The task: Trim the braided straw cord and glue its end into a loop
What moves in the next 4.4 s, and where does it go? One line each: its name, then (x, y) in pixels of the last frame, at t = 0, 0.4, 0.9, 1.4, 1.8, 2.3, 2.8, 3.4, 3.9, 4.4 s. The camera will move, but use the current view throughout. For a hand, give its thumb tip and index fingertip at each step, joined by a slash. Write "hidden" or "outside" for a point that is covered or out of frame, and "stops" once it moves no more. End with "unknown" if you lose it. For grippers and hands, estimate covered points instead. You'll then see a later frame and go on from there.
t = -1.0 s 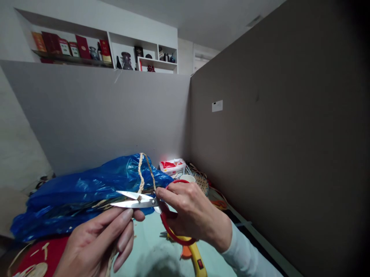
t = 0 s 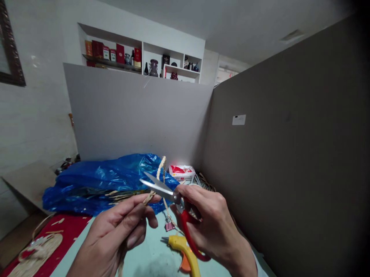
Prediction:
red-handled scissors: (176, 199) (170, 204) (168, 205) (169, 205) (167, 204) (168, 204) (189, 184) (195, 179) (196, 177) (169, 202)
braided straw cord: (151, 195) (143, 196) (147, 198) (150, 197) (151, 188) (150, 190) (161, 207) (169, 202) (169, 199) (154, 187)
left hand: (148, 202)/(153, 201) (149, 204)/(152, 205) (149, 210)/(152, 212) (153, 210)/(149, 233) (154, 211)/(149, 225) (153, 211)/(153, 210) unknown
right hand: (188, 213)/(174, 202) (183, 213)/(169, 199) (180, 206)/(168, 192) (178, 203)/(168, 196) (179, 202)/(169, 200) (180, 203)/(169, 199) (167, 199)/(176, 185) (174, 192)/(184, 177) (181, 184)/(185, 179) (185, 208)/(172, 197)

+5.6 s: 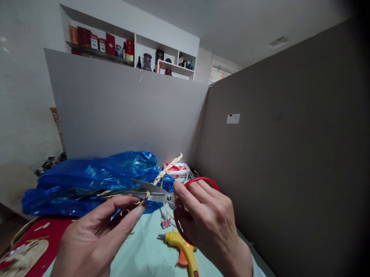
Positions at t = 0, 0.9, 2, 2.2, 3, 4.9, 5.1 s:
red-handled scissors: (170, 199) (192, 179) (182, 180) (165, 202) (164, 200) (178, 187) (164, 200)
braided straw cord: (155, 182) (161, 193) (158, 189) (145, 183) (152, 185) (153, 188) (146, 183)
right hand: (185, 199)/(173, 188) (171, 193)/(179, 180) (173, 193)/(176, 185) (169, 217)/(165, 198) (174, 211)/(164, 198) (175, 205)/(178, 187) (168, 215)/(166, 194)

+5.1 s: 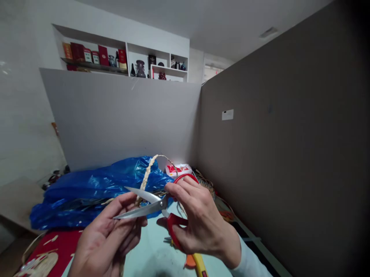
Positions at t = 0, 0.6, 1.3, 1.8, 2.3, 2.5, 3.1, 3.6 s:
red-handled scissors: (163, 203) (167, 196) (162, 198) (171, 188) (164, 200) stops
braided straw cord: (142, 188) (142, 186) (150, 189) (150, 194) (145, 195) (144, 194) (141, 193) (138, 198)
left hand: (148, 214)/(135, 197) (149, 207)/(139, 195) (155, 204)/(148, 206) (152, 200)/(149, 201) (148, 205)/(145, 198) (148, 206)/(145, 202) (146, 203)/(147, 206) (145, 199)/(145, 206)
right hand: (168, 218)/(164, 197) (170, 206)/(166, 188) (170, 200)/(168, 203) (178, 195)/(172, 192) (172, 206)/(165, 197) (174, 203)/(165, 194) (175, 201)/(166, 195) (175, 196)/(165, 192)

